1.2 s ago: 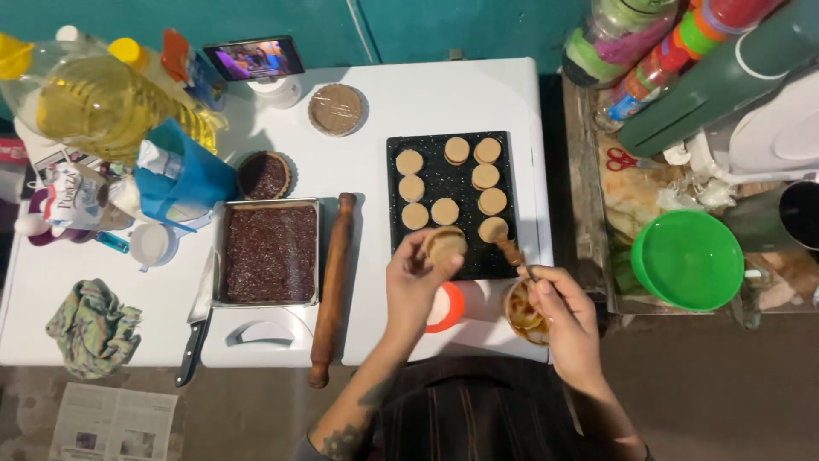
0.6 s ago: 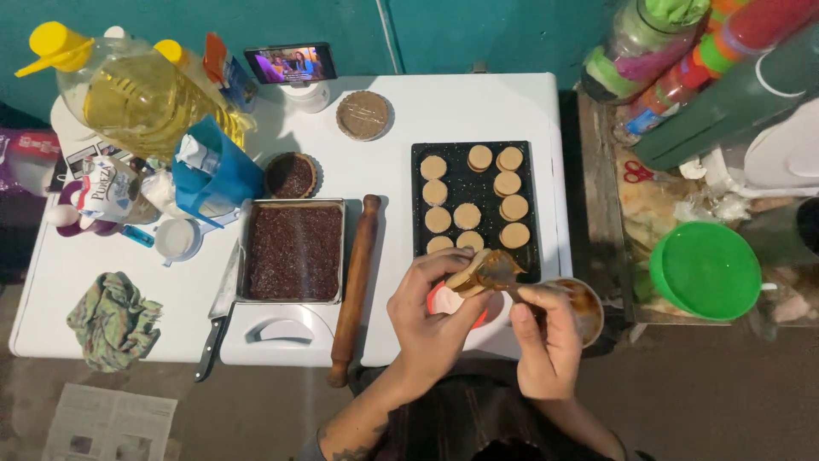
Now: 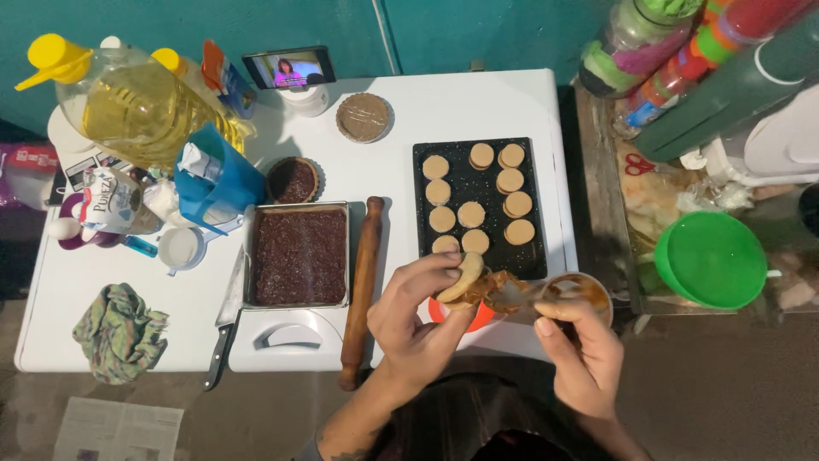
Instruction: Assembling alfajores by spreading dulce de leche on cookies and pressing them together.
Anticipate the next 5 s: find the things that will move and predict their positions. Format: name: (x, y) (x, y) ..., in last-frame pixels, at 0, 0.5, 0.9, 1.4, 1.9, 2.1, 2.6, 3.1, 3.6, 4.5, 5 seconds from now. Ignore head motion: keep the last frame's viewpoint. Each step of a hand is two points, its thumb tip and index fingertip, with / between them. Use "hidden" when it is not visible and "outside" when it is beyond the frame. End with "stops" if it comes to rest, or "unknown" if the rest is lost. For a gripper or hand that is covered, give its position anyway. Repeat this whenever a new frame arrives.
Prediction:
round alfajor sandwich cookie: (462, 278) (466, 294) (466, 304) (478, 307) (474, 314) (473, 313) (469, 312) (470, 321) (470, 313) (460, 312) (460, 312)
spoon coated in dulce de leche: (518, 297) (513, 339) (528, 310) (523, 364) (536, 316) (529, 336) (523, 333) (528, 314) (511, 352) (527, 344) (513, 359)
left hand: (473, 293)/(450, 272) (478, 308)/(457, 291) (476, 314)/(459, 302) (475, 317)/(466, 309) (466, 318)/(457, 314) (470, 315)/(458, 309) (463, 310)/(456, 306) (472, 321)/(454, 312) (472, 319)/(454, 313) (457, 314)/(445, 307) (458, 319)/(453, 316)
right hand: (543, 324)/(541, 309) (541, 338)/(550, 329) (546, 336)/(549, 324) (549, 352)/(560, 342) (548, 344)/(550, 330) (549, 351)/(555, 340) (543, 351)/(551, 338) (535, 344)/(537, 334) (533, 356)/(539, 344) (545, 359)/(557, 345) (527, 356)/(529, 339)

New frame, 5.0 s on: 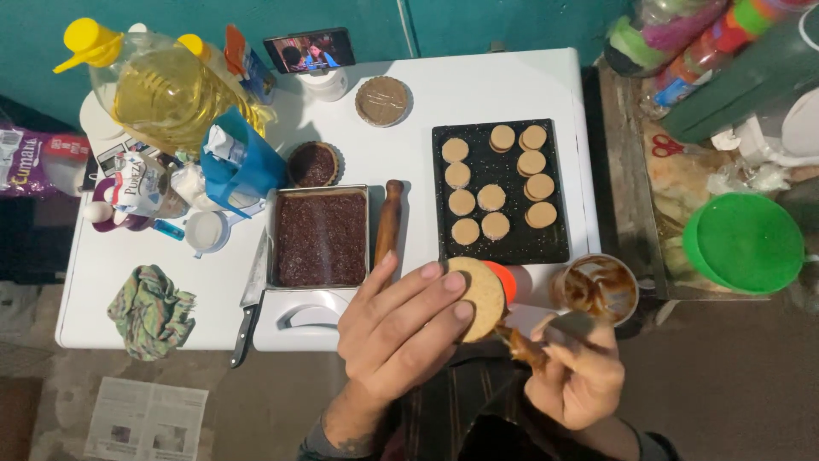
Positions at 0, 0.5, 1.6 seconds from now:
round alfajor sandwich cookie: (471, 300) (469, 314) (478, 327)
spoon coated in dulce de leche: (527, 350) (513, 376) (527, 366)
left hand: (469, 308)/(463, 303) (477, 320)/(447, 312) (481, 335)/(455, 326)
right hand: (541, 346)/(544, 330) (538, 369)/(548, 347) (550, 362)/(562, 349)

